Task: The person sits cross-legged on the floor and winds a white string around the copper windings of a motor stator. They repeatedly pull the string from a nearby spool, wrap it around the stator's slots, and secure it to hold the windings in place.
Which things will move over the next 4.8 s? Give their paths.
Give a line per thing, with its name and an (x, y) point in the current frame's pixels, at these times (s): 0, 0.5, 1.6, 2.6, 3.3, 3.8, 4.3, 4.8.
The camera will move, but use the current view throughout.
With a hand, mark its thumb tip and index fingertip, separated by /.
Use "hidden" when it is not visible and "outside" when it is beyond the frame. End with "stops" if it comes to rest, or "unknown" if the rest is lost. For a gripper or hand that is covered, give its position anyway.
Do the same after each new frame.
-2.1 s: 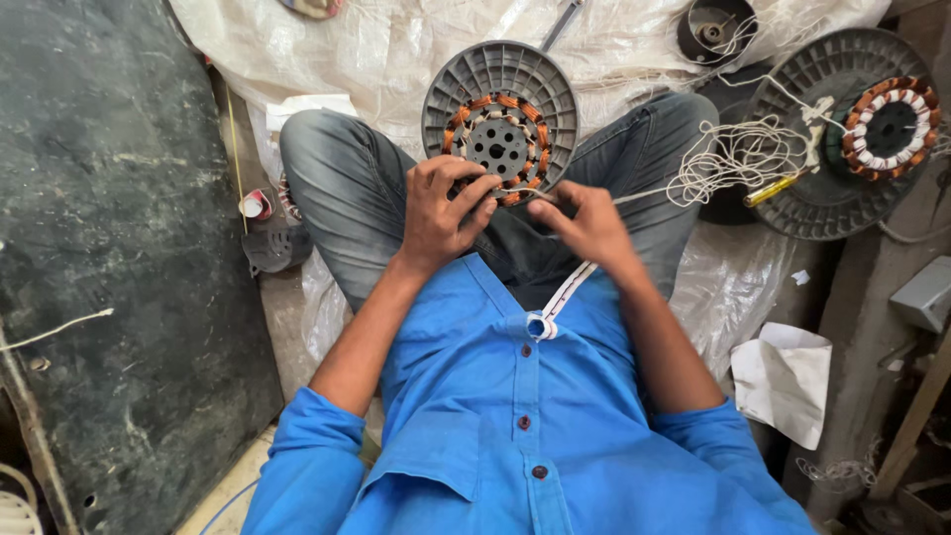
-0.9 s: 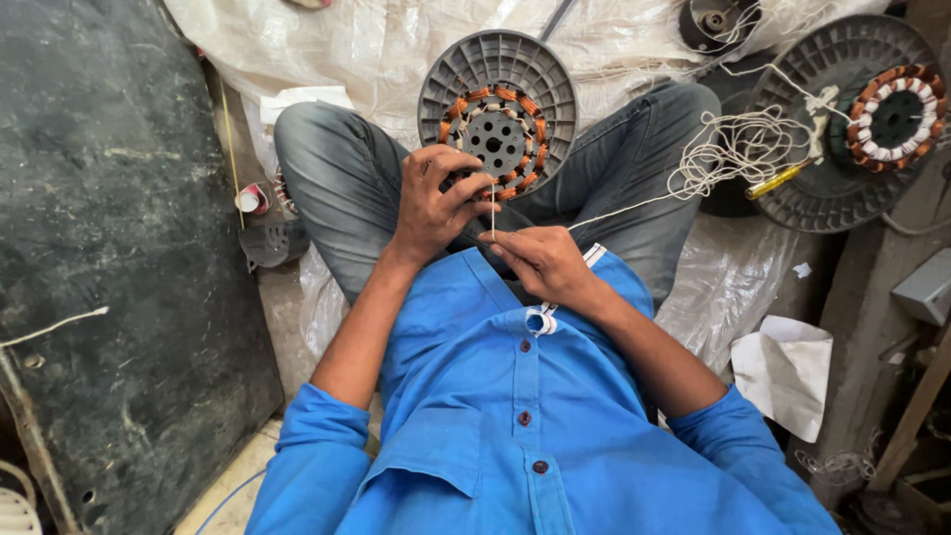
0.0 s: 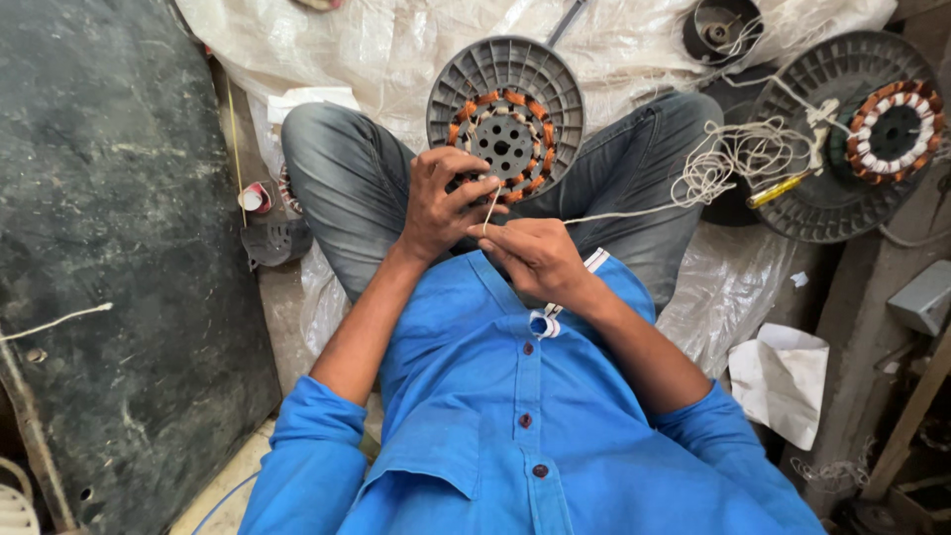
white string: (734, 160) (740, 162) (660, 213) (638, 212) (632, 215) (631, 211) (639, 212) (556, 230)
left hand: (507, 211)/(497, 183) (520, 282)/(520, 268) (500, 251)/(490, 228) (498, 207)/(497, 217) (512, 218)/(508, 213) (469, 203)/(465, 206) (508, 204)/(506, 192) (534, 263)/(538, 267)
right hand: (483, 250)/(472, 231) (530, 291)/(524, 279) (537, 220)/(532, 209) (522, 213)/(524, 204) (528, 165)/(530, 157) (510, 169)/(512, 156) (514, 178)/(516, 154) (475, 394)/(444, 375)

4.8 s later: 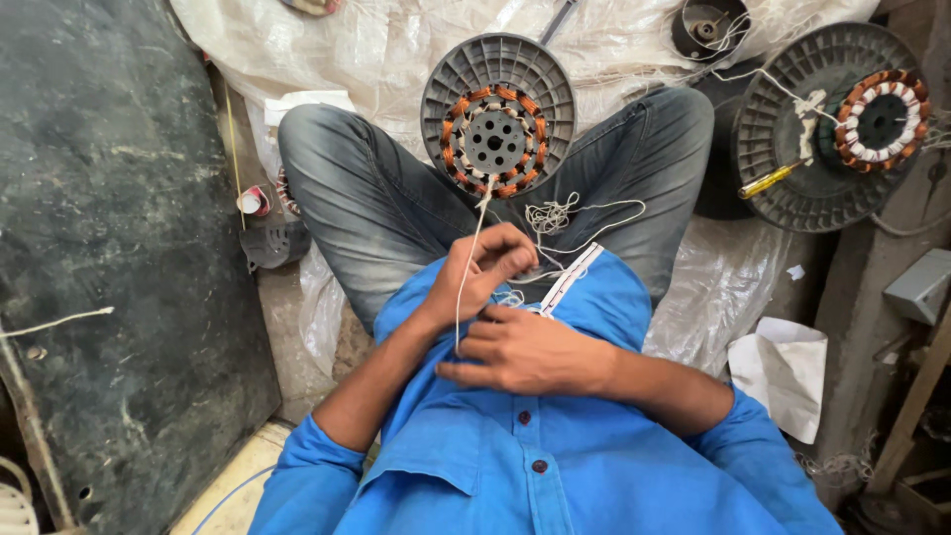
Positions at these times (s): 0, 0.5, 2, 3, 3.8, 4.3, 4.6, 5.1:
white string: (547, 223) (536, 230) (541, 219) (544, 211) (619, 147) (598, 173) (594, 186) (575, 236)
left hand: (526, 257)/(531, 261) (509, 273)/(516, 280) (487, 245)/(506, 253) (507, 254)/(524, 262) (492, 252)/(506, 259) (506, 266)/(518, 273) (498, 256)/(515, 263) (498, 239)/(511, 237)
right hand: (471, 388)/(440, 369) (540, 229)/(546, 202) (801, 77)/(851, 48) (598, 182)/(589, 182) (872, 87)/(838, 87) (623, 174)/(615, 176) (671, 142)/(679, 119) (565, 246)/(553, 235)

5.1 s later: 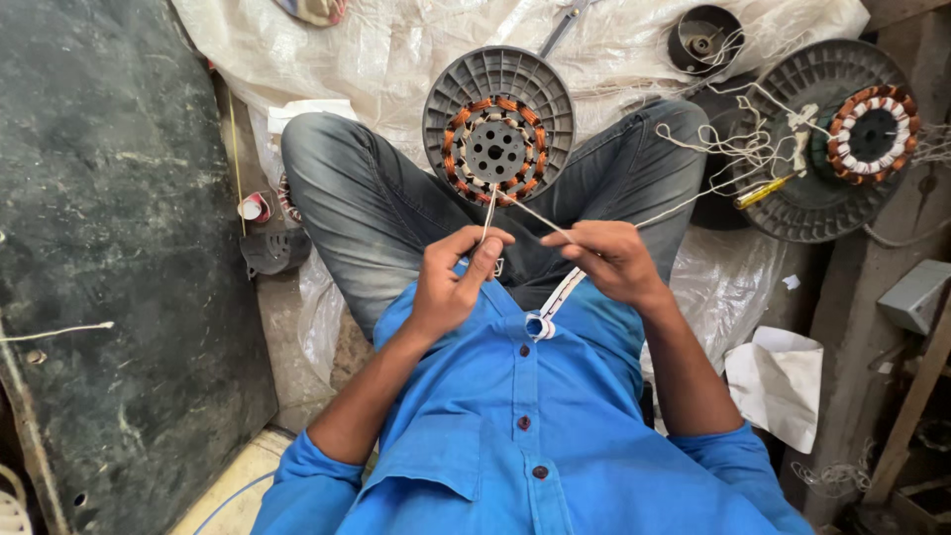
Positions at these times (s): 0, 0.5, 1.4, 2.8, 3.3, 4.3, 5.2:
white string: (572, 241) (619, 164) (644, 170) (696, 168) (622, 170) (692, 166) (681, 166)
left hand: (496, 243)/(509, 241) (498, 249)/(507, 251) (509, 266)/(517, 268) (507, 258)/(515, 259) (488, 224)/(494, 208) (487, 198)/(484, 179) (492, 207)/(494, 178)
right hand: (562, 251)/(550, 240) (682, 134)/(710, 108) (544, 235)/(551, 208) (566, 211)/(565, 211) (640, 154)/(655, 136) (507, 202)/(511, 191) (508, 162)/(513, 149)

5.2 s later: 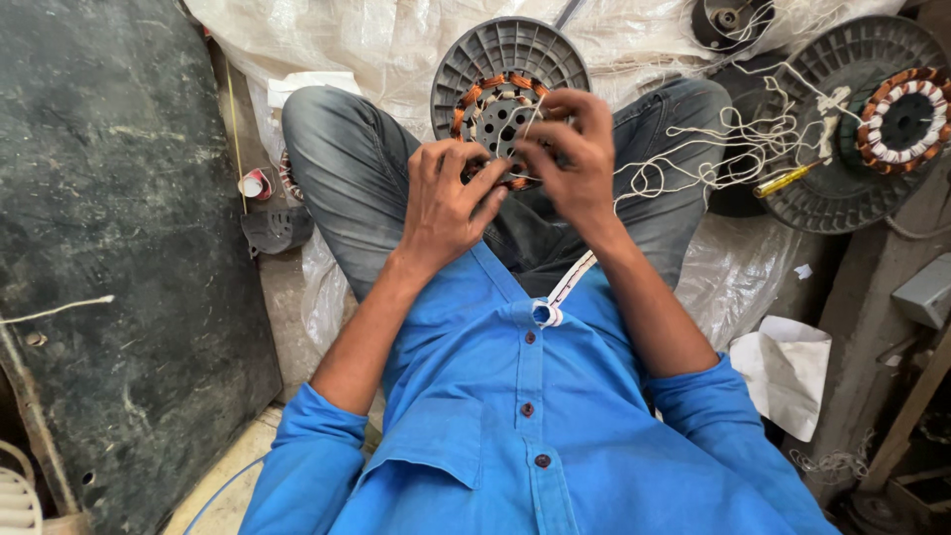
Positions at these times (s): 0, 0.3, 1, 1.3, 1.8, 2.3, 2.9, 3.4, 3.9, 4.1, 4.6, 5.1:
white string: (706, 155) (722, 150) (731, 150) (721, 158) (720, 156) (717, 154) (729, 161) (555, 215) (653, 194) (662, 193) (658, 187) (666, 179)
left hand: (503, 193)/(506, 163) (512, 201)/(504, 164) (510, 199)/(508, 167) (498, 200)/(499, 167) (491, 197)/(497, 167) (493, 198)/(497, 167) (481, 207)/(496, 204) (323, 238)/(331, 236) (500, 235)/(494, 203) (506, 228)/(510, 223) (497, 202)/(510, 218) (482, 195)/(474, 191)
right hand: (521, 145)/(527, 132) (562, 175)/(608, 132) (594, 162)/(626, 112) (526, 228)/(521, 230) (534, 216)/(522, 244) (486, 254)/(485, 258) (555, 271)/(559, 246) (691, 112)/(694, 107) (519, 219)/(521, 203) (516, 229)/(521, 214) (525, 199)/(534, 190) (540, 146)/(543, 141)

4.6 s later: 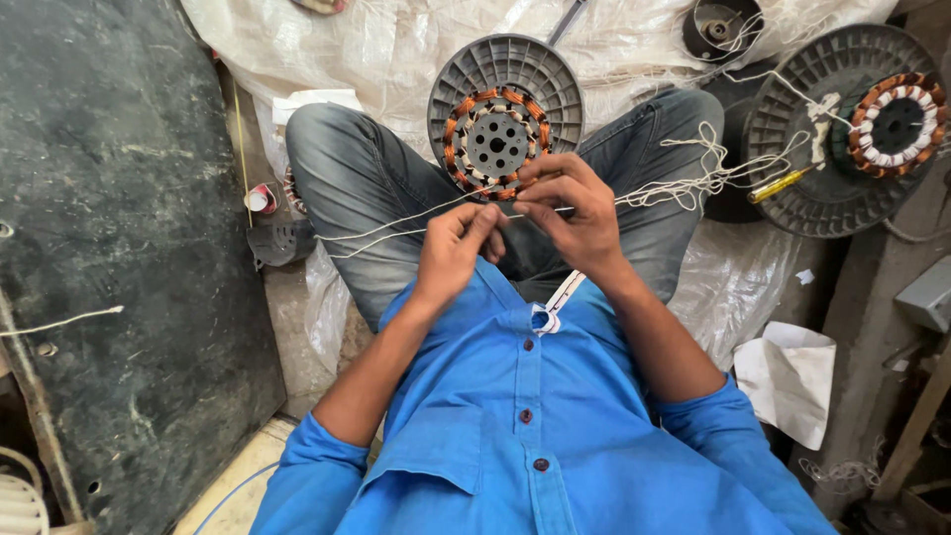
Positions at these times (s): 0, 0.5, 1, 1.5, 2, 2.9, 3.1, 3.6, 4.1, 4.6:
white string: (646, 193) (654, 186) (656, 188) (665, 190) (663, 191) (650, 189) (664, 187) (652, 190) (561, 200) (570, 198)
left hand: (491, 210)/(505, 226) (476, 204)/(468, 200) (484, 203)/(477, 192) (498, 201)/(494, 188) (500, 199)/(496, 190) (478, 270)/(489, 276) (495, 283)/(506, 286) (475, 235)/(496, 233) (492, 244)/(513, 241) (492, 246)/(515, 245)
right hand: (517, 207)/(525, 198) (532, 156)/(534, 151) (514, 156)/(520, 149) (507, 157)/(508, 141) (510, 158)/(515, 140) (547, 246)/(546, 248) (525, 239)/(513, 215) outside/(944, 29) (600, 186)/(594, 192) (621, 145)/(632, 115)

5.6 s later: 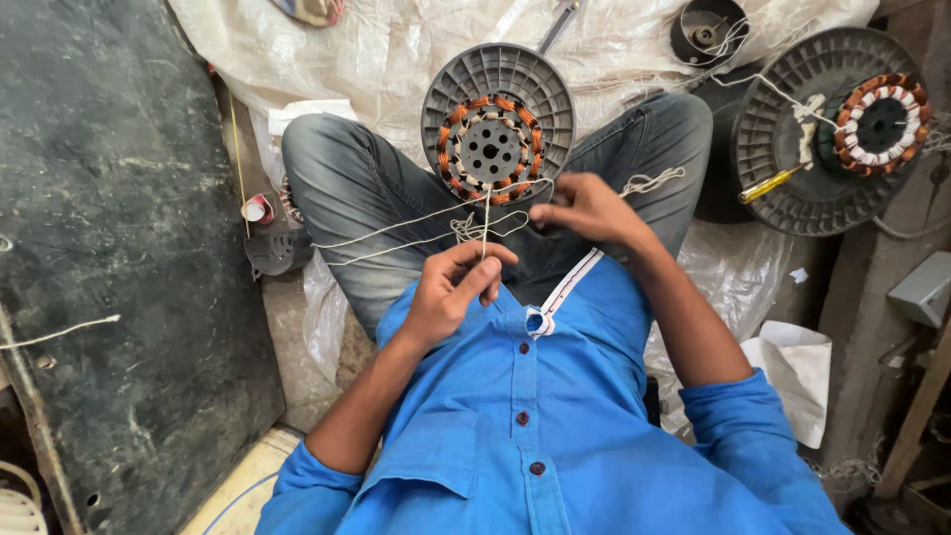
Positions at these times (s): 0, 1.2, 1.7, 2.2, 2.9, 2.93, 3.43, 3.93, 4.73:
white string: (483, 226) (533, 186) (513, 207) (586, 165) (592, 158) (594, 156) (541, 193) (584, 151) (641, 181)
left hand: (492, 264)/(511, 262) (490, 249)/(506, 251) (468, 228)/(488, 234) (483, 257)/(496, 259) (494, 260)/(503, 259) (494, 259)/(502, 258) (523, 278)/(529, 273) (515, 276)/(526, 274) (502, 182)/(535, 198)
right hand: (540, 209)/(550, 201) (798, 70)/(777, 88) (534, 247)/(524, 243) (939, 95)/(884, 98) (829, 88)/(796, 125) (866, 85)/(829, 115) (545, 206)/(559, 214) (679, 136)/(716, 127) (505, 216)/(502, 189)

